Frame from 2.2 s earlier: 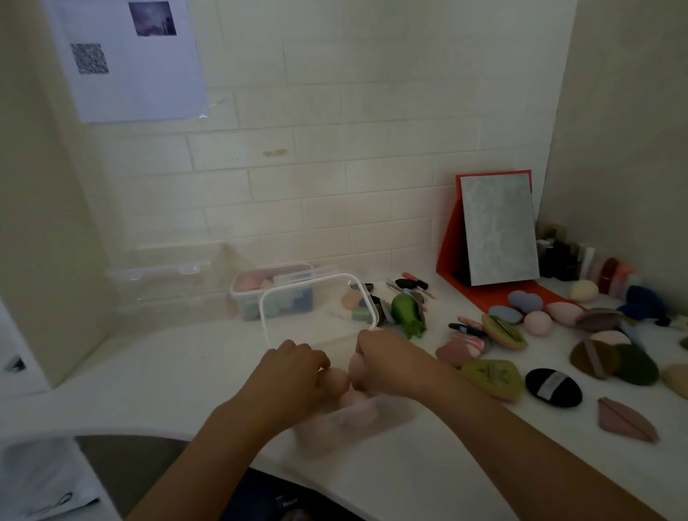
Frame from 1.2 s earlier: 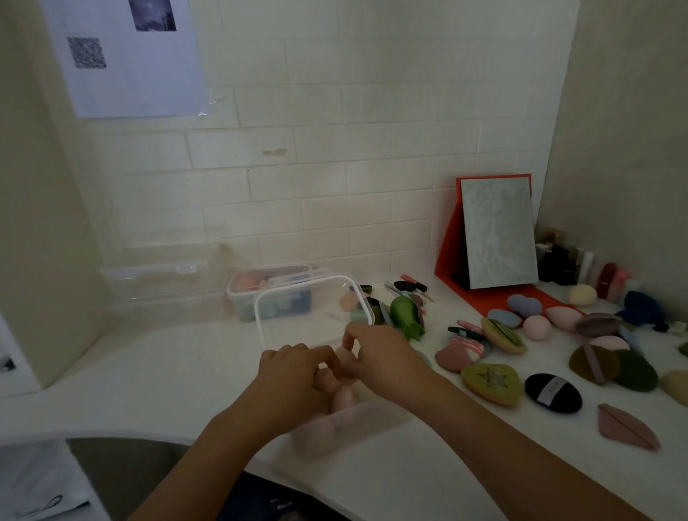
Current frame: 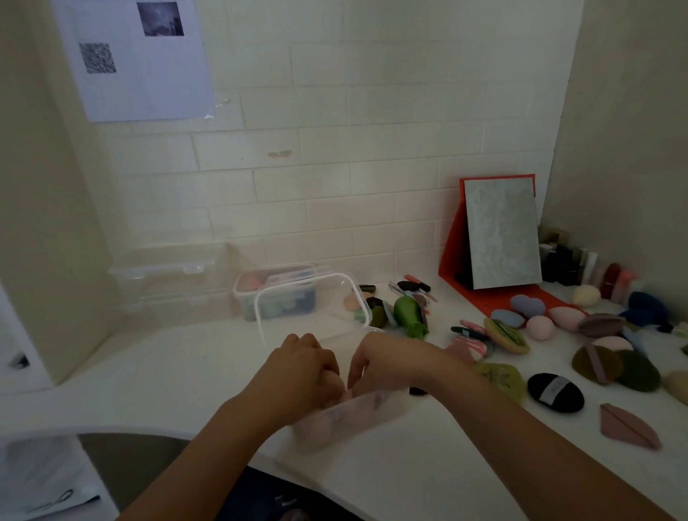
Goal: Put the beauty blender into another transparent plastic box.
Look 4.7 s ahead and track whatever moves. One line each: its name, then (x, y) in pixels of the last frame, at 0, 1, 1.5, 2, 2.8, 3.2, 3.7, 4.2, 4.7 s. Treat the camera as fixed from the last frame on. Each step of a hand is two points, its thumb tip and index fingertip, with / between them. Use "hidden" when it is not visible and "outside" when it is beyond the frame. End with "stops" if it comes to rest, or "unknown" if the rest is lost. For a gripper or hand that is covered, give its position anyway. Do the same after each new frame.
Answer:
clear box with white-rimmed lid: (346, 411) (360, 391) (374, 378) (374, 376) (375, 384) stops
lavender beauty blender: (527, 305) (527, 305) (494, 288) (458, 270) (380, 347) (385, 348) (388, 347) (392, 348) hidden
pink beauty blender: (540, 328) (540, 328) (540, 328) (540, 328) (540, 328) (509, 327) (466, 326) (416, 325) (394, 363)
left hand: (339, 371)/(346, 366) (363, 364)/(357, 375) (379, 364)/(374, 369) (376, 365)/(376, 372) (383, 373)/(393, 357) (388, 370)/(398, 360) (388, 372)/(394, 365) (388, 372)/(391, 372) (392, 369)/(386, 358)
right hand: (347, 393)/(346, 388) (400, 300)/(394, 300) (512, 308)/(518, 294) (443, 283)/(440, 265) (379, 343)/(366, 330) (499, 281)/(489, 269) (520, 315)/(522, 312) (410, 335)/(398, 315) (398, 367)/(391, 351)

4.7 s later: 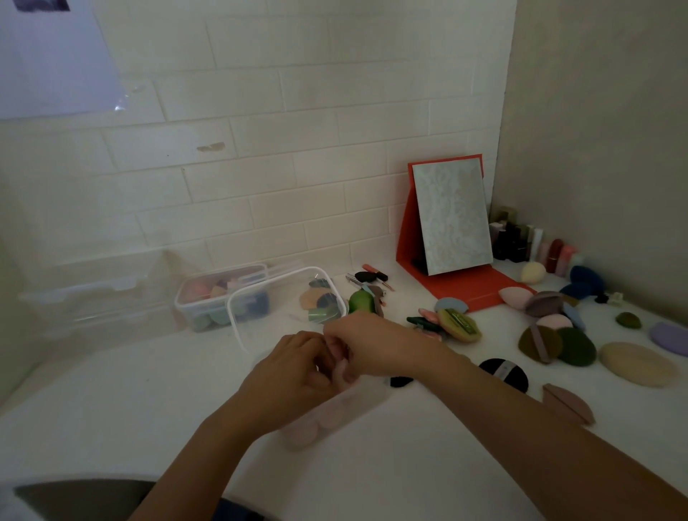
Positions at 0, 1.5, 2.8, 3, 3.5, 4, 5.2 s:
clear box with white-rimmed lid: (325, 395) (328, 387) (326, 394) (329, 393) (332, 398) (365, 374) (408, 371)
pink beauty blender: (342, 371) (352, 370) hidden hidden (352, 377) (390, 378) (423, 363)
pink beauty blender: (516, 298) (439, 269) hidden hidden hidden hidden hidden
pale pink beauty blender: (554, 321) (554, 321) (554, 321) (554, 321) hidden hidden (544, 295)
left hand: (341, 377)/(335, 365) (349, 377)/(357, 347) (349, 375)/(352, 355) (353, 370)/(356, 359) (356, 376)/(363, 359) (399, 390)/(401, 362) (448, 372)/(438, 348)
right hand: (349, 373)/(339, 358) (429, 274)/(429, 252) (352, 381)/(361, 370) (360, 379)/(354, 364) (385, 390)/(373, 368) (414, 385)/(415, 375) (530, 291)/(544, 274)

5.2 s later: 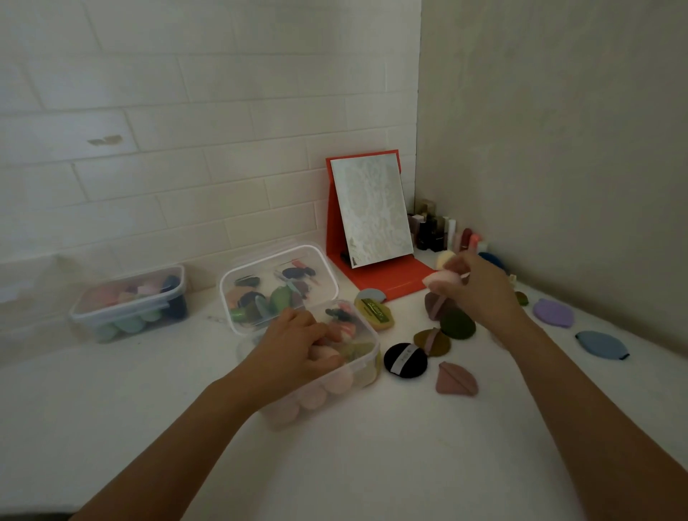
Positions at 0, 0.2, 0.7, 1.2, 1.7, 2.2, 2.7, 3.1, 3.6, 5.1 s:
pale pink beauty blender: (441, 280) (399, 266) (340, 325) (336, 323) stops
cream yellow beauty blender: (445, 259) (445, 259) (445, 259) (445, 259) (445, 259) (445, 259) (442, 255) (446, 253) (447, 246) (345, 334)
right hand: (428, 278)/(442, 261) (388, 262)/(385, 249) (339, 327)/(323, 322) (337, 320)/(335, 320) (342, 294)/(348, 281) (430, 272)/(435, 259) (433, 272)/(436, 270) (438, 274)/(440, 256) (430, 272)/(431, 242) (341, 346)/(324, 321)

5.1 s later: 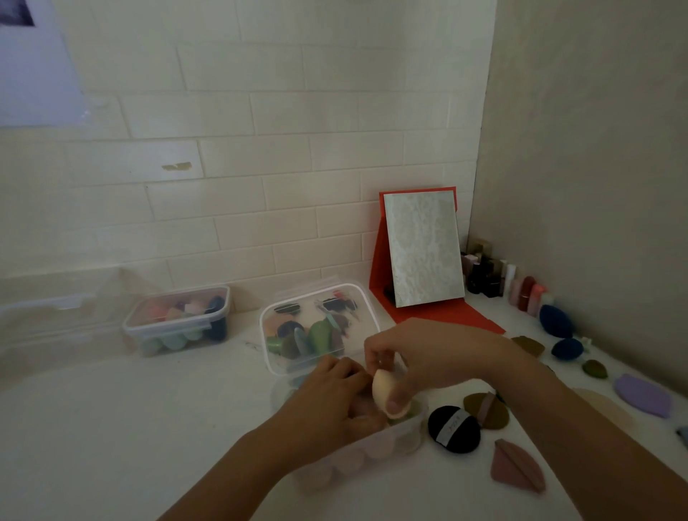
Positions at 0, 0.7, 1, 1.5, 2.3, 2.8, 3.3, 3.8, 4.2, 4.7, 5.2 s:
light pink beauty blender: (500, 345) (500, 345) hidden hidden (390, 394) (400, 410) (401, 414) (403, 417) (403, 423) (403, 423) hidden
left hand: (389, 421)/(387, 382) (386, 421)/(380, 408) (390, 422)/(392, 402) (389, 420)/(390, 407) (394, 420)/(396, 386) (386, 421)/(392, 396) (385, 420)/(393, 407) (382, 417)/(387, 406) (302, 331)/(274, 301) (267, 281)/(292, 306) (361, 475)/(336, 352)
right hand: (383, 407)/(366, 373) (377, 397)/(377, 374) (404, 375)/(386, 348) (493, 354)/(508, 348) (383, 399)/(362, 372) (395, 416)/(389, 399) (399, 400)/(390, 392) (378, 389)/(395, 376) (382, 360)/(396, 372) (402, 358)/(391, 366) (378, 353)/(381, 365)

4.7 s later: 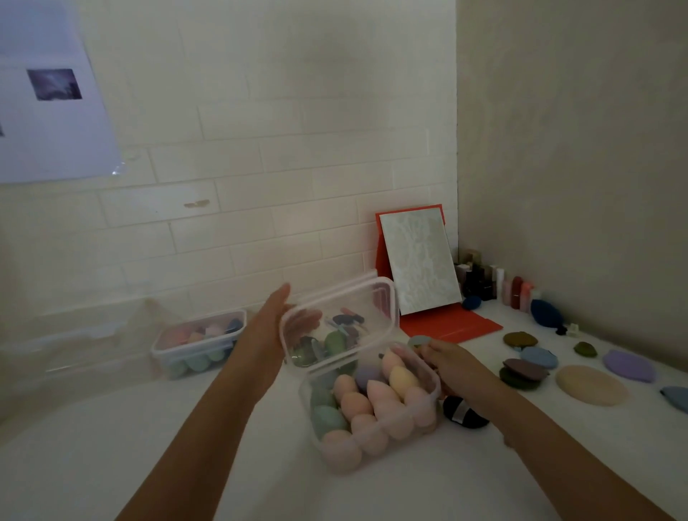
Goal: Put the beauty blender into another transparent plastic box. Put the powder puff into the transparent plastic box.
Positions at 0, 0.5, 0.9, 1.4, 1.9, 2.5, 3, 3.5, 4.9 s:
clear box with white-rimmed lid: (372, 406) (374, 405) (374, 397) (283, 367) (185, 350) (198, 316) (194, 312) stops
fully transparent lidded box: (86, 331) (86, 331) (86, 331) (86, 331) (86, 331) (86, 331) (86, 331) (94, 330) (243, 439)
left hand: (293, 287)/(315, 307) (390, 450)/(354, 349) (378, 440)/(357, 349) (294, 425)/(244, 333) (186, 397)/(163, 317) (198, 335)/(203, 294) (176, 292)/(169, 270) (77, 334)/(77, 319) (209, 448)/(209, 400)
right hand: (413, 349)/(404, 359) (393, 343)/(395, 359) (401, 426)/(374, 340) (335, 413)/(336, 336) (251, 407)/(250, 388) (245, 388)/(245, 380) (244, 386)/(244, 375) (244, 389)/(243, 379) (248, 432)/(263, 405)

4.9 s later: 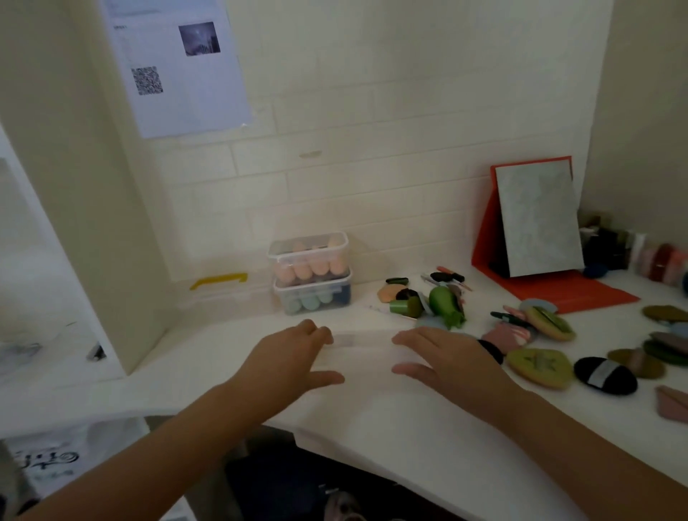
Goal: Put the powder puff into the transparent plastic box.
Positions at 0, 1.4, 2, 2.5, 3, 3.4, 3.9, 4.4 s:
large dark blue beauty blender: outside outside outside outside outside (676, 293) (559, 232) (430, 246)
fully transparent lidded box: (360, 371) (381, 359) (386, 351) (390, 332) (395, 321) (395, 319) (398, 317) (383, 337)
left hand: (352, 368)/(344, 330) (325, 275)/(317, 277) (339, 312)/(335, 293) (452, 327)/(450, 315) (463, 312)/(456, 322) (461, 311)/(459, 317) (435, 294)/(441, 292) (341, 337)/(338, 314)
right hand: (393, 359)/(393, 340) (416, 376)/(433, 355) (419, 372)/(439, 356) (508, 296)/(501, 292) (675, 282)/(687, 266) (685, 299)/outside (548, 232)/(544, 224) (420, 263)/(422, 244)

